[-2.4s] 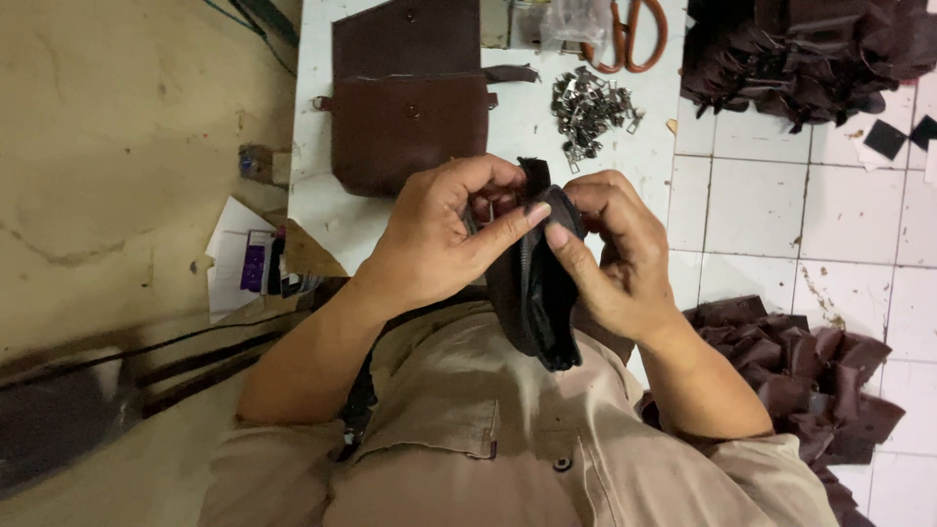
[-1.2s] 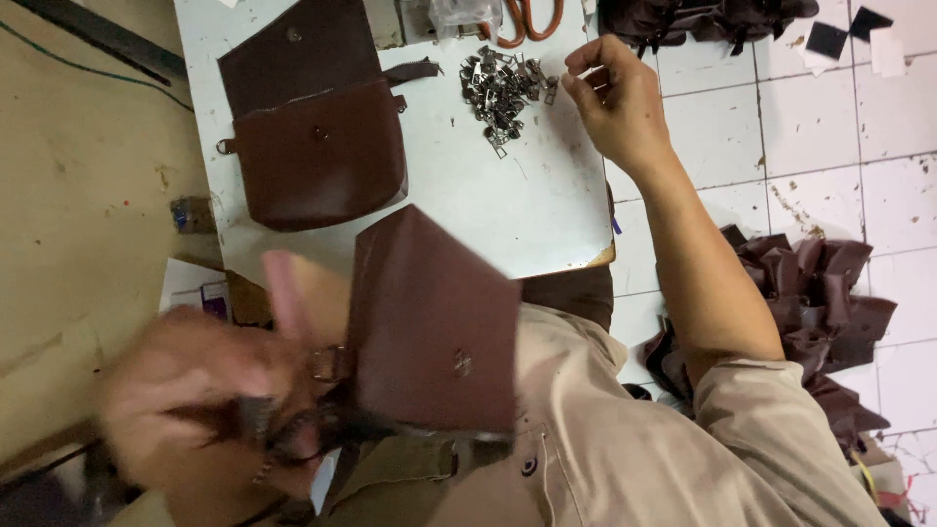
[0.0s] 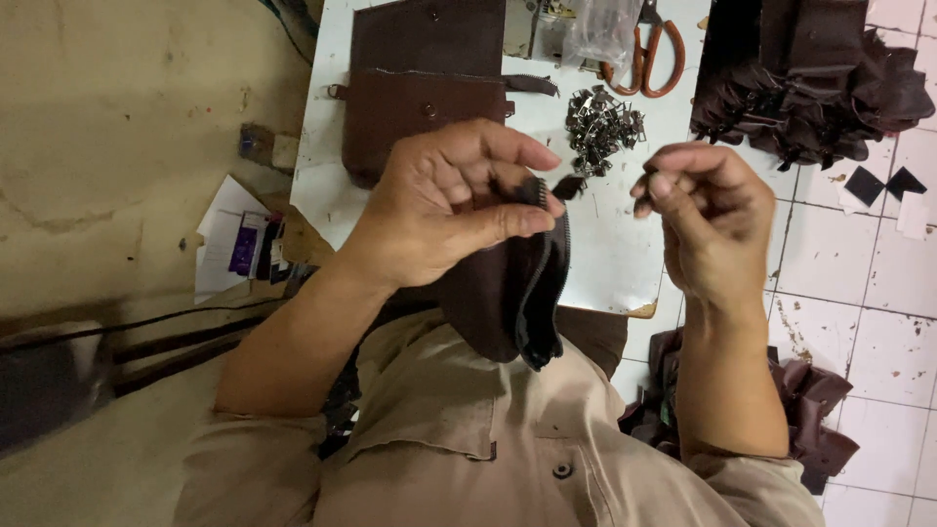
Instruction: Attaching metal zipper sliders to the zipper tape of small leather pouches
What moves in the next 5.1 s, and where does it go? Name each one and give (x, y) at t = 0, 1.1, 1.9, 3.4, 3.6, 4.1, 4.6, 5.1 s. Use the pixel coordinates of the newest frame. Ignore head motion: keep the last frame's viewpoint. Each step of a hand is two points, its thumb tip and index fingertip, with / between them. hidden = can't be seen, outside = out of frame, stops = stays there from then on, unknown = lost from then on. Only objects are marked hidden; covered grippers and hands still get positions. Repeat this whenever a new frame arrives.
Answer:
brown leather zipper pouch: (508, 285) (517, 306) (519, 307) (544, 317) (543, 318) (541, 324) stops
small metal zipper slider: (647, 183) (589, 206) (582, 212) (571, 245) stops
left hand: (548, 228)/(550, 170) (581, 232)/(583, 214) (572, 233)/(580, 214) (560, 248)/(559, 248) (559, 251)/(560, 248) (558, 261)/(561, 249) stops
right hand: (654, 181)/(665, 166) (599, 211)/(605, 192) (593, 224)/(595, 205) (598, 239)/(609, 249) (599, 241)/(608, 253) (596, 247)/(602, 252) (599, 270)/(600, 240) (580, 268)/(597, 245)

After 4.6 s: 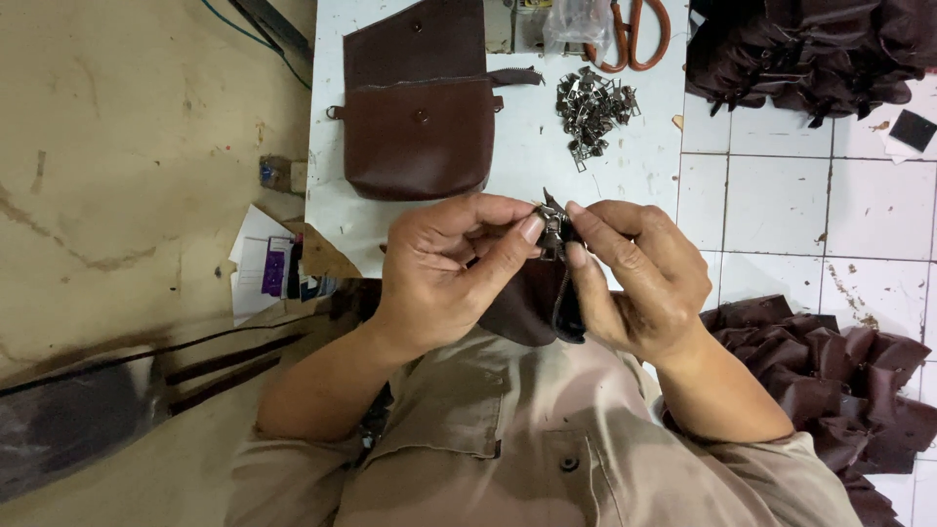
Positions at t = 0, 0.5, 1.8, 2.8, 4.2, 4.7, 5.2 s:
brown leather zipper pouch: (533, 297) (534, 301) (527, 284) (532, 289) (508, 310) (496, 321) (469, 303)
small metal zipper slider: (550, 225) (551, 224) (544, 224) (563, 233) (548, 226) (521, 234) (496, 242)
left hand: (536, 234)/(535, 224) (535, 238)/(536, 222) (530, 216)/(530, 225) (550, 234)/(546, 238) (526, 215)/(523, 227) (513, 225)/(501, 251) (467, 195)/(432, 228)
right hand: (580, 239)/(577, 209) (562, 240)/(574, 215) (577, 231)/(565, 213) (564, 245)/(580, 230) (564, 236)/(559, 223) (540, 254)/(521, 248) (510, 250)/(505, 255)

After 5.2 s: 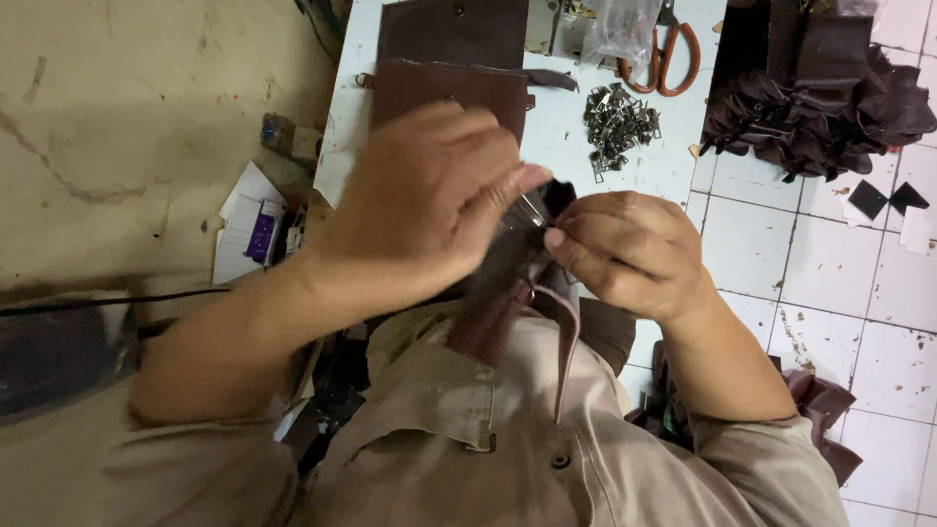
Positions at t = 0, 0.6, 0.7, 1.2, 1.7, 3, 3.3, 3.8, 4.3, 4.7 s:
brown leather zipper pouch: (514, 285) (559, 277) (540, 269) (522, 230) (490, 230) (509, 251) (501, 250) stops
small metal zipper slider: (548, 228) (578, 190) (568, 167) (569, 171) (542, 180) (539, 224) (530, 218) (541, 207) (536, 226) (533, 225)
left hand: (538, 174)/(490, 203) (618, 90)/(538, 95) (593, 73)/(527, 106) (585, 84)/(554, 107) (521, 59)/(531, 74) (529, 255)/(526, 183) (537, 173)/(509, 188) (541, 171)/(512, 192) (538, 174)/(518, 195) (515, 250)/(524, 183)
right hand: (560, 238)/(555, 243) (604, 195)/(592, 190) (581, 170)/(580, 169) (597, 168)/(568, 169) (568, 183)/(550, 188) (553, 219)/(543, 223) (544, 212)/(537, 223) (555, 193)/(550, 202) (552, 218)/(543, 221) (526, 242)/(544, 212)

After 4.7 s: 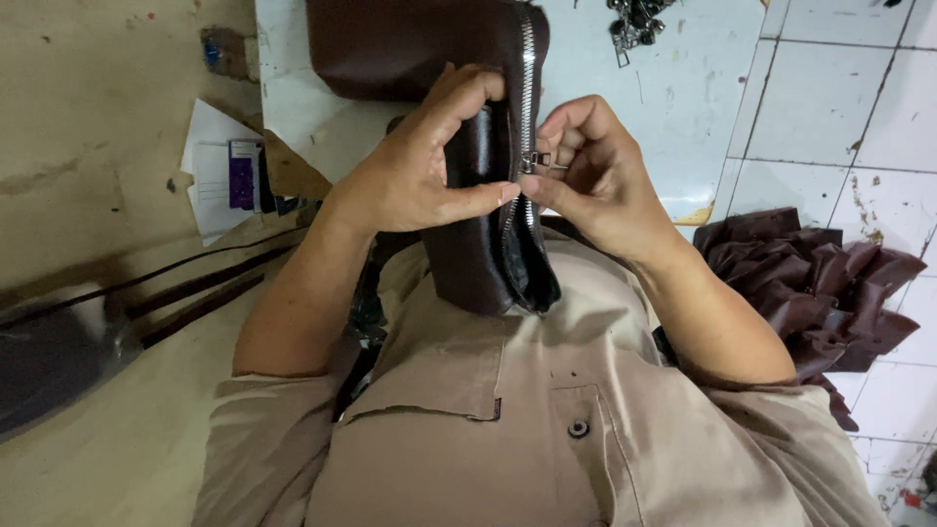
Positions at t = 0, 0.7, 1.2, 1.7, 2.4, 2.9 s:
brown leather zipper pouch: (489, 198) (483, 208) (462, 202) (469, 201) (471, 221) (486, 169)
small metal zipper slider: (533, 160) (518, 162) (508, 253) (499, 264) (515, 310) (527, 231)
left hand: (512, 194)/(515, 101) (529, 88)/(474, 128) (497, 61)/(496, 98) (524, 271)/(479, 151) (533, 91)/(513, 120) outside/(493, 29)
right hand: (524, 183)/(546, 140) (532, 164)/(527, 163) (541, 258)/(521, 260) (512, 263)/(502, 258) (520, 331)/(522, 335) (539, 221)/(533, 215)

